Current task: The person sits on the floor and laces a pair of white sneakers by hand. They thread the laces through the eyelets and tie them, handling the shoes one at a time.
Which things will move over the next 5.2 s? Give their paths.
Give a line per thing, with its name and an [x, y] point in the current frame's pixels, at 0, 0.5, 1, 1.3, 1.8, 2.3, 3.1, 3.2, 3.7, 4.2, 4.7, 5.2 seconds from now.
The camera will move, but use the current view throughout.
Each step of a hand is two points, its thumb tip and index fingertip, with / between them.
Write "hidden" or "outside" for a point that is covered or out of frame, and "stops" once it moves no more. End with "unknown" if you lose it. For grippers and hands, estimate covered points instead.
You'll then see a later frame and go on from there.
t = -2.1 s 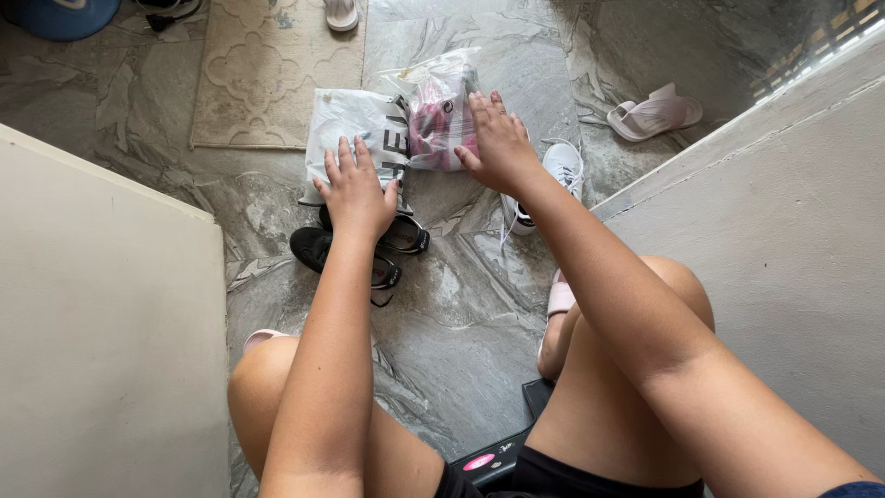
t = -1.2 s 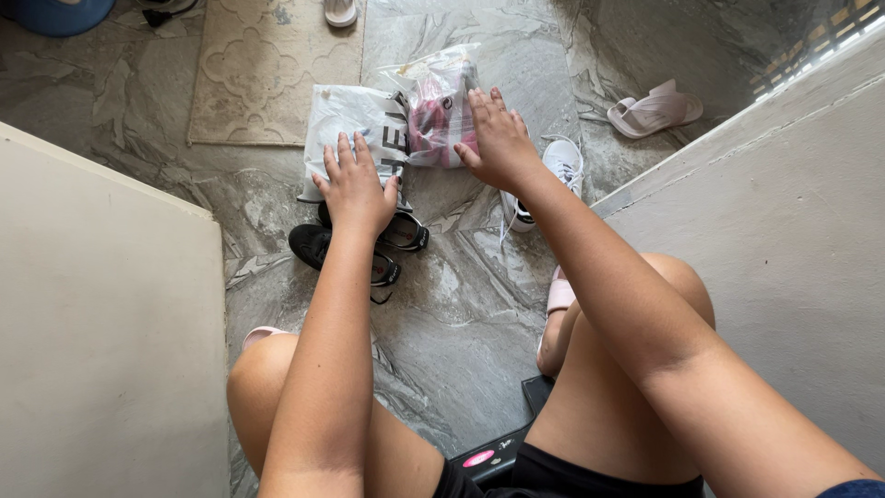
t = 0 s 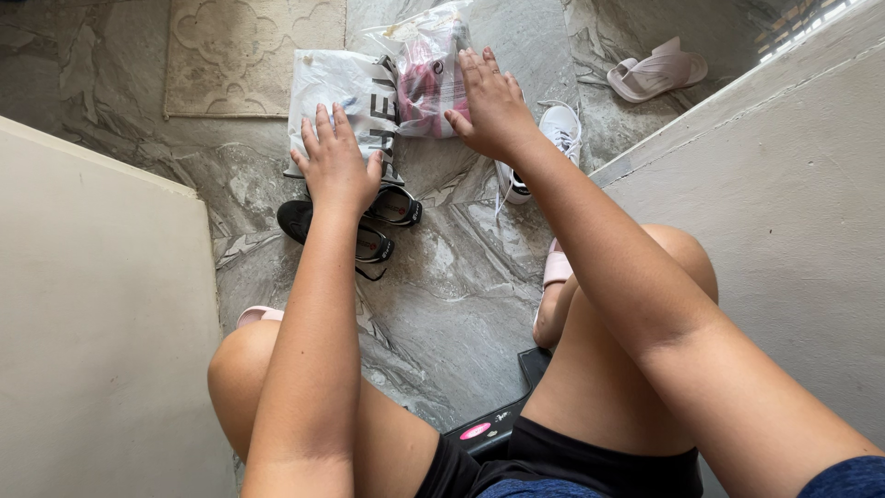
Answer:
white lace-up sneaker: [512, 177] [512, 177] [512, 177] [512, 177] [512, 177] [538, 101] [532, 77] [528, 83] [522, 113] [520, 126] stops
left hand: [377, 158]/[331, 107] [403, 130]/[368, 74] [474, 106]/[458, 53] [473, 98]/[458, 44] [469, 104]/[449, 55] [483, 111]/[469, 75] [505, 114]/[507, 103] [507, 118]/[504, 107] [511, 148]/[512, 117] [510, 140]/[501, 147] [507, 134]/[502, 150] [516, 147]/[517, 141]
right hand: [449, 113]/[467, 52] [482, 90]/[503, 30] [507, 99]/[519, 47] [533, 80]/[544, 30] [554, 103]/[548, 80] [555, 117]/[547, 93] [535, 100]/[538, 93] [533, 108]/[535, 102] [523, 131]/[525, 127] [528, 137]/[527, 135] [534, 131]/[535, 128] [525, 127]/[523, 136]

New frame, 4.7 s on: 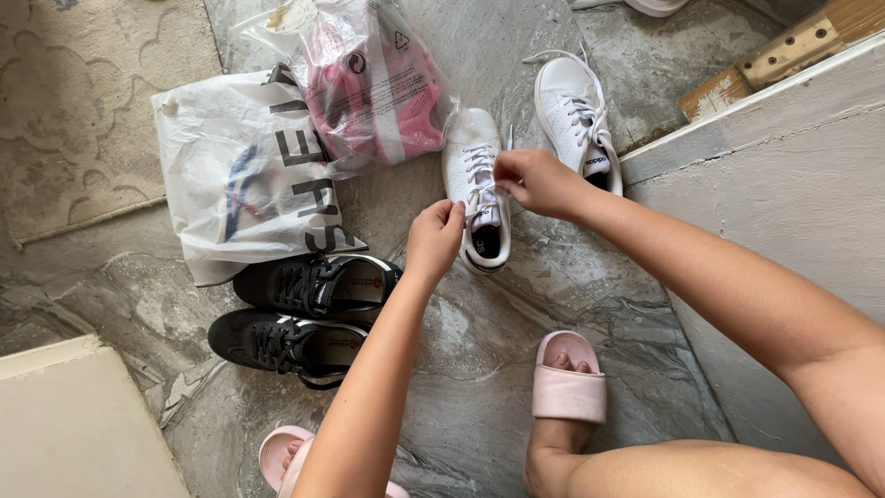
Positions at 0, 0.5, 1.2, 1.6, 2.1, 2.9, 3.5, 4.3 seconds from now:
left hand: [461, 202]/[461, 222] [480, 220]/[478, 207] [522, 234]/[520, 244] [465, 201]/[463, 202] [483, 206]/[472, 195] [459, 215]/[458, 208] [418, 183]/[425, 206] [444, 224]/[422, 220]
right hand: [498, 185]/[498, 179] [483, 183]/[485, 196] [516, 158]/[525, 182] [506, 195]/[507, 192] [508, 173]/[506, 175] [504, 174]/[513, 165] [520, 136]/[530, 164] [526, 208]/[534, 190]

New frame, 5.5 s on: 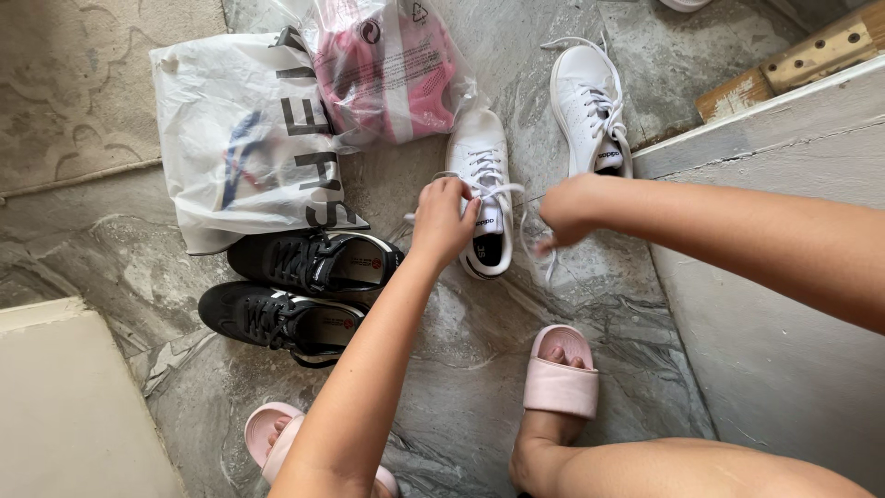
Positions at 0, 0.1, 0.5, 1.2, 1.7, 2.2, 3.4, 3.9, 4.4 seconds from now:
left hand: [478, 201]/[466, 193] [481, 198]/[469, 184] [473, 189]/[480, 200] [468, 190]/[461, 192] [461, 192]/[454, 187] [435, 169]/[444, 172] [396, 198]/[392, 196] [453, 204]/[446, 202] [434, 196]/[426, 199]
right hand: [541, 256]/[573, 227] [508, 190]/[522, 184] [501, 177]/[502, 186] [509, 178]/[510, 181] [513, 180]/[514, 163] [514, 162]/[517, 164] [572, 162]/[581, 159] [520, 185]/[517, 178] [500, 212]/[498, 181]

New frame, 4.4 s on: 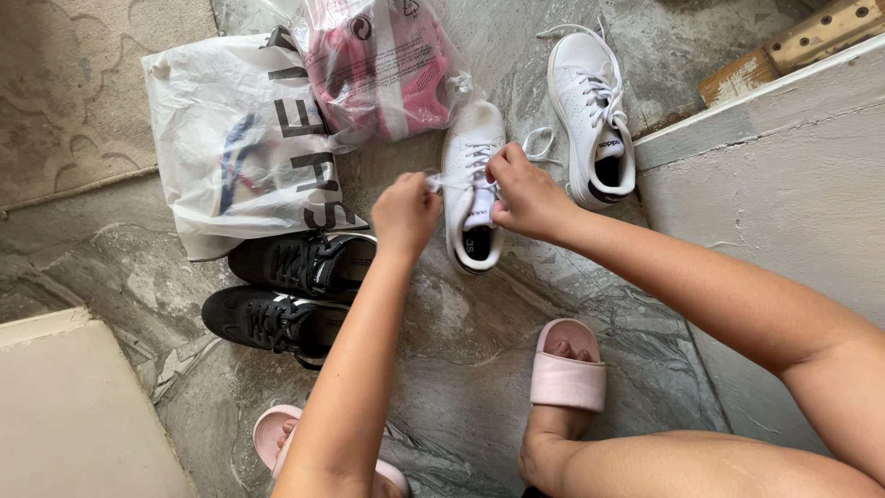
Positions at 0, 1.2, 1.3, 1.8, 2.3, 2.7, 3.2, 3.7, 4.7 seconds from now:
left hand: [432, 195]/[423, 198] [470, 208]/[442, 175] [472, 209]/[448, 169] [474, 210]/[459, 206] [479, 214]/[457, 206] [478, 212]/[457, 206] [476, 211]/[449, 198] [478, 211]/[449, 196] [471, 189]/[450, 181]
right hand: [498, 209]/[495, 178] [512, 205]/[519, 202] [510, 211]/[517, 207] [494, 181]/[500, 180] [496, 175]/[499, 177] [512, 171]/[514, 158] [510, 171]/[522, 164] [490, 182]/[502, 188] [490, 183]/[498, 184]

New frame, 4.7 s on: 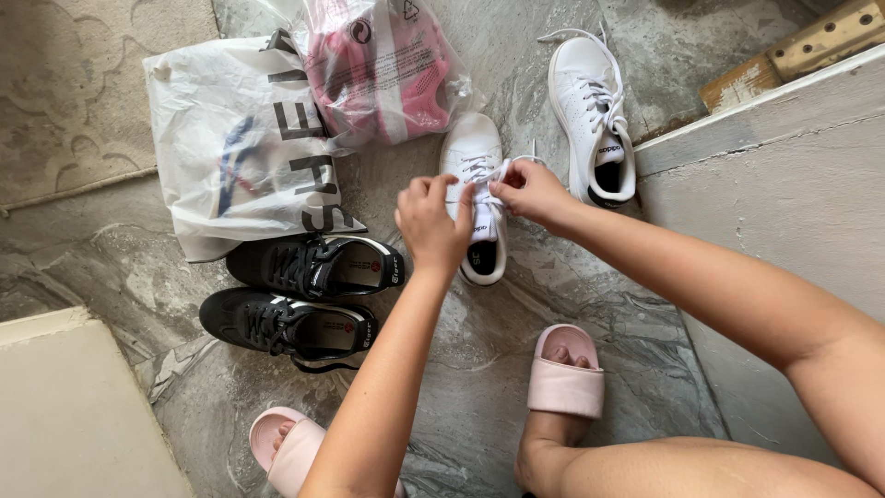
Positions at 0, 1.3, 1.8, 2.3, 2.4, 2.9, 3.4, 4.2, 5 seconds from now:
white lace-up sneaker: [474, 195] [480, 192] [483, 196] [481, 192] [481, 192] [482, 195] [497, 187] stops
left hand: [474, 189]/[452, 181] [427, 165]/[428, 180] [467, 195]/[448, 191] [436, 174]/[429, 192] [438, 171]/[426, 185] [466, 187]/[461, 191] [411, 155]/[410, 160] [437, 242]/[414, 234] [487, 169]/[479, 167]
right hand: [492, 183]/[500, 184] [537, 142]/[551, 112] [530, 173]/[519, 181] [522, 168]/[530, 172] [515, 160]/[515, 168] [502, 154]/[501, 167] [499, 182]/[509, 177] [529, 170]/[533, 160] [498, 163]/[506, 161]

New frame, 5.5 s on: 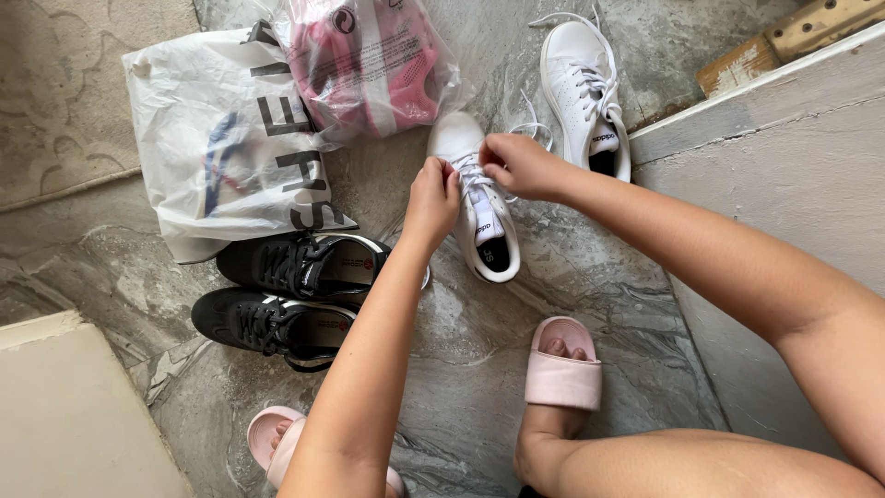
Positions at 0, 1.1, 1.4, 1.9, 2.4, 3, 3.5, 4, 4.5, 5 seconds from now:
left hand: [457, 171]/[448, 170] [465, 181]/[452, 181] [489, 186]/[452, 172] [490, 193]/[455, 174] [478, 187]/[459, 180] [418, 187]/[412, 181] [402, 167]/[400, 169] [347, 156]/[357, 168] [381, 198]/[369, 202] [414, 196]/[419, 182]
right hand: [480, 172]/[486, 161] [482, 157]/[489, 151] [483, 168]/[487, 164] [484, 175]/[486, 166] [489, 168]/[490, 162] [502, 148]/[500, 149] [512, 127]/[513, 130] [530, 89]/[529, 99] [538, 156]/[551, 148] [532, 135]/[521, 110]

